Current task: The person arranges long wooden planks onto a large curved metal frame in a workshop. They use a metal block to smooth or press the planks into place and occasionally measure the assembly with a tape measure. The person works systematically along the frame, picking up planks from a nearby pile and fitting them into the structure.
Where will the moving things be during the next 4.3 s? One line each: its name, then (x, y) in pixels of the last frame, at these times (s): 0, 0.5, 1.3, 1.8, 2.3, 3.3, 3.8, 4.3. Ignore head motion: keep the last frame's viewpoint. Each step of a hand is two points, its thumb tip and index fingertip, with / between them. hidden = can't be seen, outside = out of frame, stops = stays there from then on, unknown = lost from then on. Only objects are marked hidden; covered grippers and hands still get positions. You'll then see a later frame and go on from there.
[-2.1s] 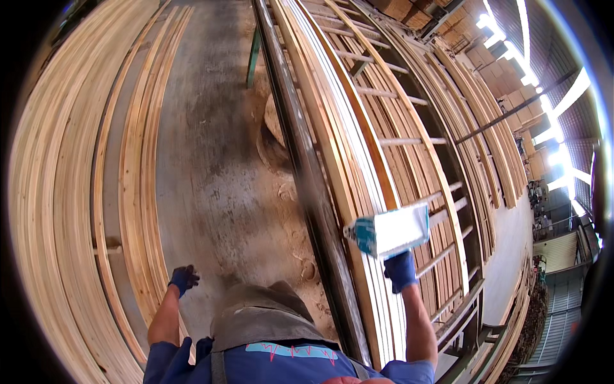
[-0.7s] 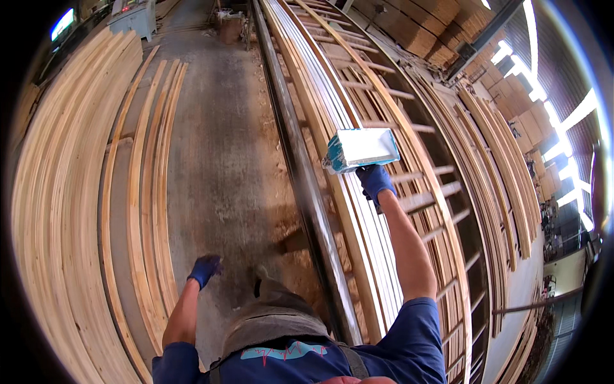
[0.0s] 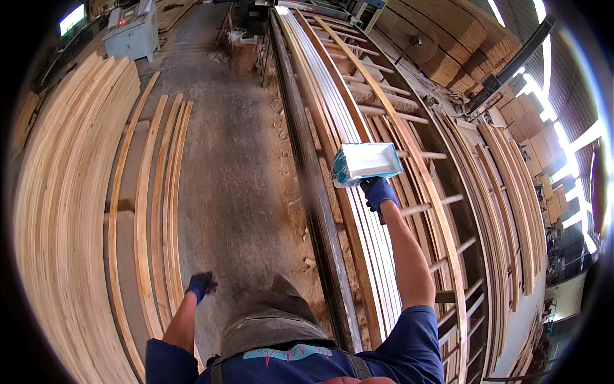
teal glue applicator tray: (366, 163) (319, 69) (289, 18) (279, 4) (261, 1) (247, 32) (250, 25) (250, 25)
left hand: (209, 272)/(213, 277) (202, 197)/(205, 205) (220, 73)/(221, 77) (202, 86)/(204, 91) (193, 59)/(196, 63) (197, 57)/(198, 62) (201, 54)/(203, 59) (271, 1)/(271, 3)
right hand: (361, 179)/(363, 180) (320, 88)/(321, 96) (289, 29)/(292, 32) (280, 13)/(281, 15) (266, 10)/(266, 11) (247, 46)/(249, 49) (250, 58)/(251, 63) (243, 69)/(241, 72)

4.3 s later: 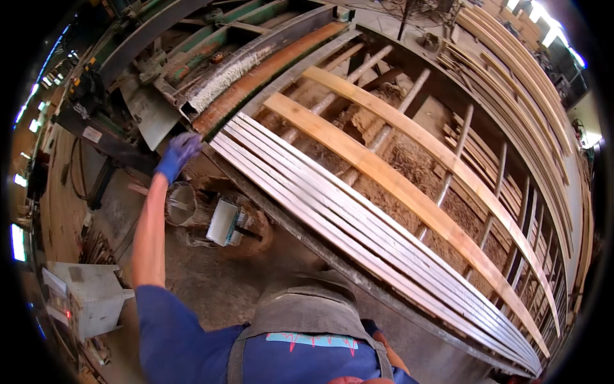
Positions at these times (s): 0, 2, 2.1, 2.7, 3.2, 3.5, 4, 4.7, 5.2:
bundle of glue-edged planks: (369, 219) (413, 236) (407, 226) (445, 222) (389, 177) (400, 159) (412, 127) (389, 156) (404, 166)
bundle of glue-edged planks: (355, 240) (355, 240) (355, 240) (355, 240) (355, 240) (355, 240) (355, 240) (355, 240) (375, 201)
left hand: (196, 138)/(200, 138) (245, 87)/(247, 104) (251, 79)/(251, 97) (284, 68)/(290, 82) (281, 78)/(286, 80) (301, 65)/(302, 66) (330, 53)/(326, 52) (294, 87)/(287, 82) (269, 99)/(267, 97)
right hand: (353, 327)/(353, 329) (451, 170)/(451, 178) (449, 178)/(449, 187) (398, 187)/(390, 201) (406, 186)/(401, 191) (421, 168)/(415, 173) (439, 139)/(435, 141) (399, 221)/(386, 227) (413, 242)/(407, 234)

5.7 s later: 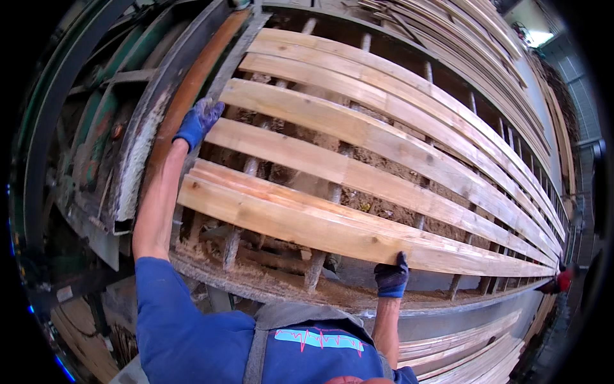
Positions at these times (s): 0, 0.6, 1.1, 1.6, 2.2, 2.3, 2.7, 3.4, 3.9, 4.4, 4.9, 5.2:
bundle of glue-edged planks: (360, 154) (461, 155) stops
bundle of glue-edged planks: (345, 230) (347, 244) (368, 202) (378, 155) (408, 161) (412, 161) (449, 188) stops
long wooden plank: hidden hidden (364, 215) (373, 164) (416, 175) (417, 181) (414, 213) (411, 280) (415, 282) (430, 286) (421, 244) (422, 262)
left hand: (220, 108)/(211, 102) (197, 134)/(193, 132) (206, 143)/(202, 144) (231, 92)/(224, 92) (207, 106)/(205, 108) (196, 114)/(195, 113) (188, 157)/(188, 152) (156, 203)/(150, 208) (255, 307)/(264, 268) (289, 327)/(280, 304) (209, 292)/(203, 266) (195, 234)/(207, 226)
right hand: (404, 252)/(399, 248) (400, 257)/(396, 250) (411, 218)/(409, 215) (418, 171)/(416, 170) (420, 176)/(416, 172) (421, 187)/(417, 182) (402, 218)/(398, 211) (393, 286)/(383, 284) (393, 303)/(383, 300) (389, 326)/(381, 315) (425, 291)/(416, 285) (413, 285)/(405, 280)

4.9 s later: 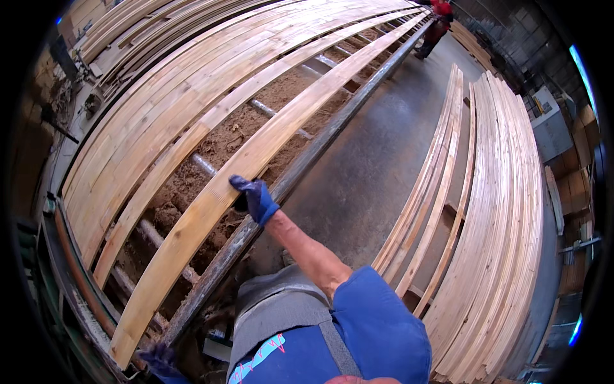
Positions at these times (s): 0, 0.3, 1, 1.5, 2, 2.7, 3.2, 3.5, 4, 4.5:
long wooden plank: (259, 154) (262, 161) (273, 178) (255, 184) (339, 118) stops
bunch of long narrow wooden planks: (427, 182) (427, 182) (427, 182) (427, 182) (427, 182) (427, 182) (427, 182) (427, 182) (378, 252) (382, 242)
left hand: (150, 340)/(148, 334) (136, 324)/(142, 316) (147, 313)/(152, 304) (155, 324)/(163, 318) (196, 313)/(207, 325) (350, 286)/(342, 288) (385, 278)/(378, 282) (369, 285)/(361, 285) (366, 283)/(357, 283) (365, 283)/(357, 281)
right hand: (237, 177)/(234, 184) (234, 186)/(233, 191) (249, 189)/(244, 188) (197, 85)/(207, 71) (327, 300)/(328, 296) (339, 361)/(335, 361) (370, 328)/(365, 328) (361, 308)/(356, 308) (364, 294)/(359, 295) (363, 293)/(359, 294)

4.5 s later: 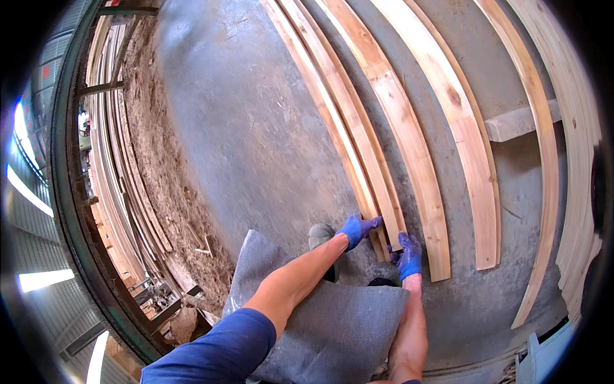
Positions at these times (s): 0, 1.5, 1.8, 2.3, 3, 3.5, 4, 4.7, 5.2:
bunch of long narrow wooden planks: (336, 115) hidden hidden hidden (32, 185) hidden hidden (29, 129) hidden
left hand: (383, 219)/(375, 221) (166, 328)/(225, 338) (163, 316)/(201, 329) (153, 319)/(201, 357) (160, 319)/(190, 320) (151, 336)/(182, 331) (140, 329)/(170, 342) (135, 310)/(164, 310) (79, 331)/(85, 331)
right hand: (402, 232)/(400, 234) outside outside outside (137, 308)/(149, 295) (148, 314)/(164, 310) (103, 330)/(128, 341) (74, 160)/(94, 155) (75, 85)/(97, 94)

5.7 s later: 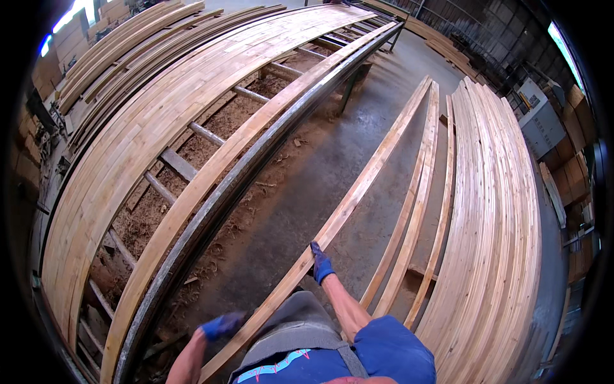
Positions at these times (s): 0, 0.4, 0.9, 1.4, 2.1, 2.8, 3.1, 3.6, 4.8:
bunch of long narrow wooden planks: (343, 211) (336, 214) (314, 228) (343, 185) (342, 152) (363, 148) (363, 133) (321, 96) (228, 108)
left hand: (240, 322)/(245, 325) (264, 330)/(262, 314) outside/(194, 357) (267, 276)/(265, 267) (238, 282)/(230, 263) (266, 234)/(245, 225) (262, 229)/(243, 221) (218, 235)/(203, 226) (166, 218)/(146, 193)
right hand: (313, 242)/(311, 246) (274, 286)/(268, 292) (328, 227)/(312, 224) (309, 217)/(299, 226) (350, 166)/(330, 167) (366, 167)/(343, 165) (366, 155)/(342, 153) (332, 106)/(308, 104) (220, 110)/(227, 119)

